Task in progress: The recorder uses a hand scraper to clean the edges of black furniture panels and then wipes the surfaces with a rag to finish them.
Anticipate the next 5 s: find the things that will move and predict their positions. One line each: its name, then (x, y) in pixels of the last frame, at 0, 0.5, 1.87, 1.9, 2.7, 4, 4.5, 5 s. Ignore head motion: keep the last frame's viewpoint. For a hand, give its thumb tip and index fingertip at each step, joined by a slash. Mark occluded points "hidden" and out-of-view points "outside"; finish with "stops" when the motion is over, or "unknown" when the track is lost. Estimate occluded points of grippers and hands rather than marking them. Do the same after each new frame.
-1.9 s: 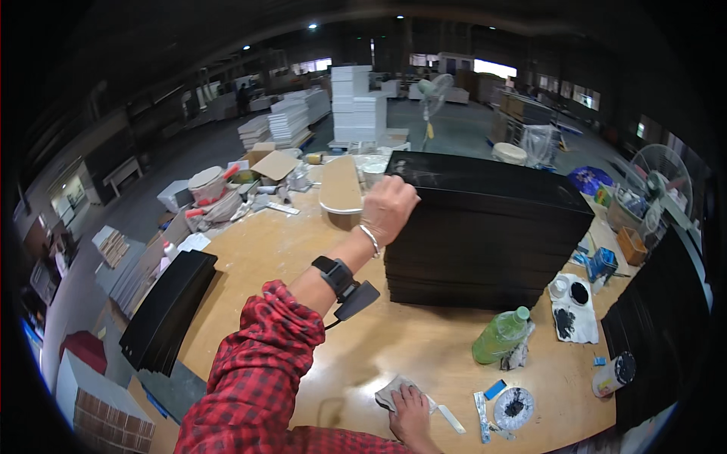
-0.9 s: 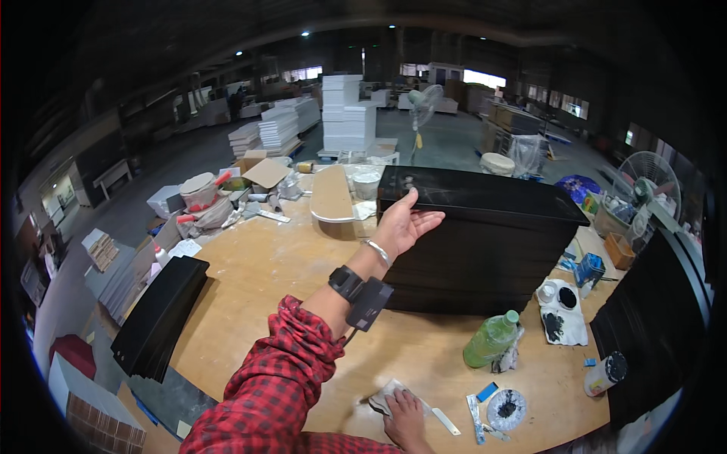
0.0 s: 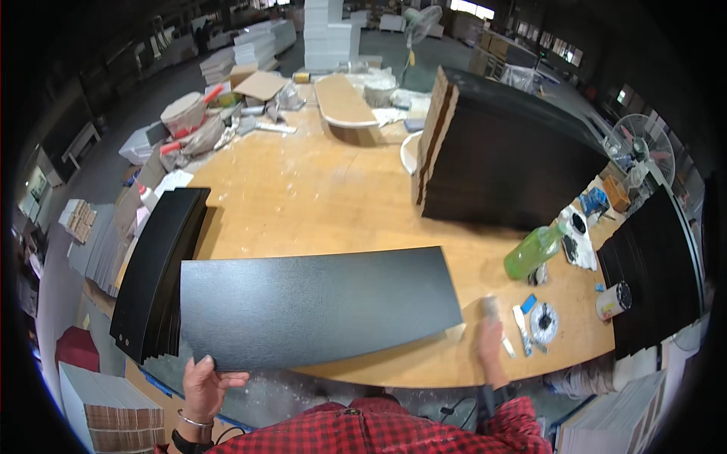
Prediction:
black panel with two holes: (324, 309) (312, 331) (329, 334) (325, 333) (330, 335) (343, 322) (348, 325) (342, 333)
white rag: (490, 309) (284, 348) (277, 381) (288, 371) (431, 283) (436, 263) (274, 357) (310, 372)
left hand: (207, 358)/(223, 347) (240, 399)/(248, 390) (219, 368)/(266, 367) (219, 368)/(267, 367) (257, 365)/(265, 367) (245, 347)/(265, 358) (242, 351)/(276, 351) (261, 359)/(273, 366)
right hand: (482, 317)/(480, 314) (299, 356)/(292, 337) (294, 393)/(269, 377) (304, 384)/(280, 365) (403, 286)/(410, 272) (436, 279)/(442, 262) (278, 382)/(259, 365) (321, 389)/(304, 369)

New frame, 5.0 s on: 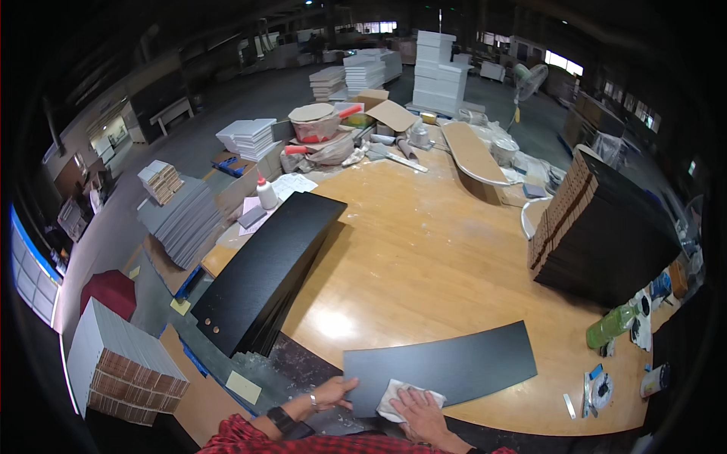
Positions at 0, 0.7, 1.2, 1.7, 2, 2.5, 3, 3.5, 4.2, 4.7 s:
black panel with two holes: (445, 370) (454, 364) (445, 371) (443, 371) (446, 362) (434, 357) (254, 263) (268, 265) (248, 263) (285, 260)
white rag: (407, 401) (575, 354) (458, 343) (501, 323) (377, 401) (556, 347) (553, 345) (558, 346) (541, 347) (539, 348)
left hand: (358, 379)/(363, 387) (344, 396)/(361, 382) (338, 370)/(361, 379) (315, 372)/(362, 381) (320, 368)/(353, 373) (334, 374)/(343, 377) (186, 313)/(198, 313) (210, 326)/(215, 328) (189, 329)/(188, 324) (294, 276)/(297, 276)
right hand: (410, 418)/(403, 397) (587, 352)/(574, 345) (439, 358)/(440, 348) (475, 335)/(479, 317) (384, 415)/(369, 399) (544, 350)/(555, 338) (543, 350)/(551, 336) (548, 352)/(557, 339) (529, 357)/(540, 343) (579, 400)/(589, 389)

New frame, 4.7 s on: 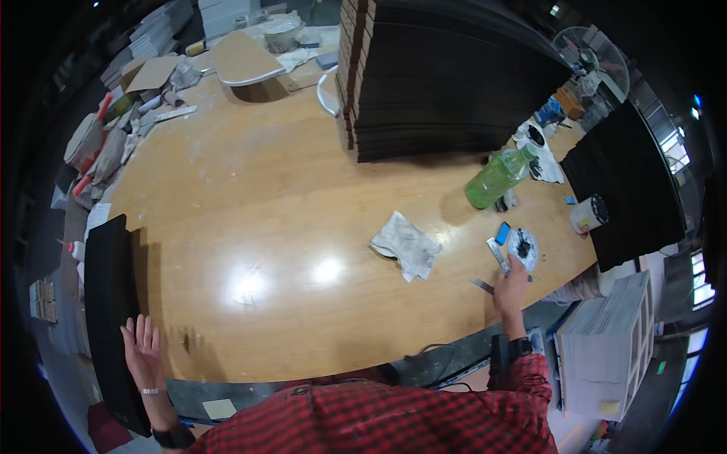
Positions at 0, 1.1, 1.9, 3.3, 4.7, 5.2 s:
black panel with two holes: (111, 318) (169, 289) (339, 305) (358, 319) stops
metal hand scraper blade: (498, 255) (441, 310) (444, 389) (450, 355) (433, 354) (437, 360)
left hand: (123, 329)/(133, 318) (213, 328)/(226, 317) (334, 292)/(328, 278) (353, 309)/(339, 278) stops
right hand: (502, 272)/(510, 256) (443, 308)/(447, 286) (455, 362)/(450, 347) (440, 367)/(451, 350) (424, 367)/(437, 350) (429, 369)/(443, 353)

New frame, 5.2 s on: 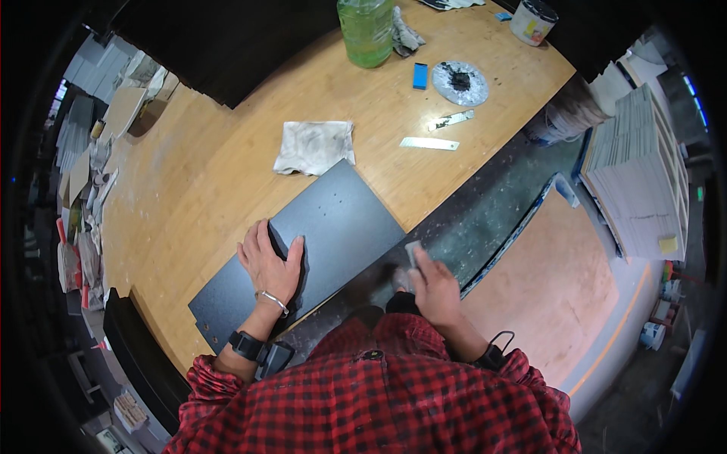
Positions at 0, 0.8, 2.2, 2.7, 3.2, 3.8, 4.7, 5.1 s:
black panel with two holes: (301, 250) (302, 248) (291, 270) (289, 292) (288, 297) (284, 299) hidden hidden
metal hand scraper blade: (413, 255) (409, 233) (423, 213) (414, 263) (400, 253) (392, 255) (391, 245) (404, 251)
left hand: (296, 241)/(263, 220) (295, 239)/(262, 219) (229, 342)/(211, 355) (248, 341)/(258, 341) (275, 323)/(291, 320) (311, 300)/(270, 264) unknown
right hand: (414, 269)/(418, 243) (400, 256)/(409, 224) (403, 233)/(400, 210) (400, 279)/(396, 254) (410, 266)/(399, 240) (404, 266)/(391, 243) (406, 256)/(391, 237) (416, 264)/(398, 241)

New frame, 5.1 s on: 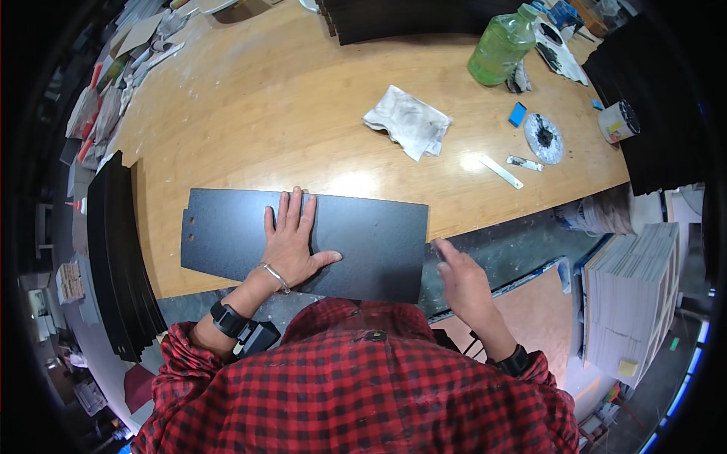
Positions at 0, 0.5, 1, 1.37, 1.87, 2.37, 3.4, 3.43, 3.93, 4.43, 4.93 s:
metal hand scraper blade: (438, 251) (428, 247) (432, 245) (462, 223) (449, 255) (427, 219) (450, 241) (446, 243) (428, 248) (430, 241) (448, 226)
right hand: (443, 268)/(438, 240) (432, 267)/(433, 241) (436, 264)/(430, 242) (453, 241)/(463, 210) (434, 265)/(439, 236) (437, 232)/(425, 212) (453, 254)/(451, 229) (449, 257)/(447, 233) (432, 265)/(429, 238) (439, 261)/(429, 237) (433, 248)/(445, 213)

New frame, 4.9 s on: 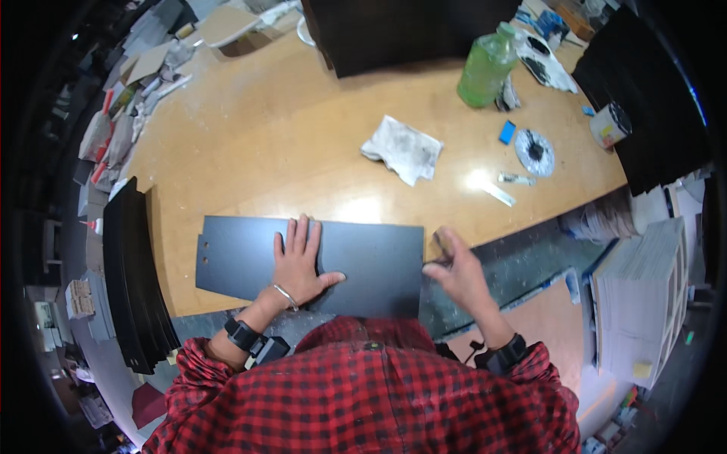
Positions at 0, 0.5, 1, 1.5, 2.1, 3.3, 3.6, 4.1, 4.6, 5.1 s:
black panel with two holes: (309, 264) (302, 257) (311, 247) (175, 308) (135, 292) (128, 288) (130, 295) (151, 268) (142, 281) (166, 302)
metal hand scraper blade: (441, 246) (441, 170) (464, 177) (464, 177) hidden hidden hidden hidden hidden hidden
small stack of black panels: (134, 278) (134, 278) (134, 278) (134, 278) (134, 278) (134, 278) (134, 278) (163, 265) (158, 277) (174, 296)
left hand: (341, 279)/(313, 225) (337, 256)/(309, 216) (234, 243)/(221, 249) (137, 361)/(141, 352) (142, 365)/(148, 358) (148, 354)/(157, 344) (151, 360)/(160, 351) (167, 359)/(169, 342) (152, 372)/(157, 355) (143, 363)/(151, 353)
right hand: (429, 268)/(439, 234) (443, 191)/(450, 160) (437, 266)/(447, 247) (270, 187)/(268, 164) (132, 196)/(127, 184) (140, 327)/(125, 322) (117, 270)/(117, 271) (162, 143)/(162, 158) (155, 180)/(156, 189) (183, 162)/(197, 177)

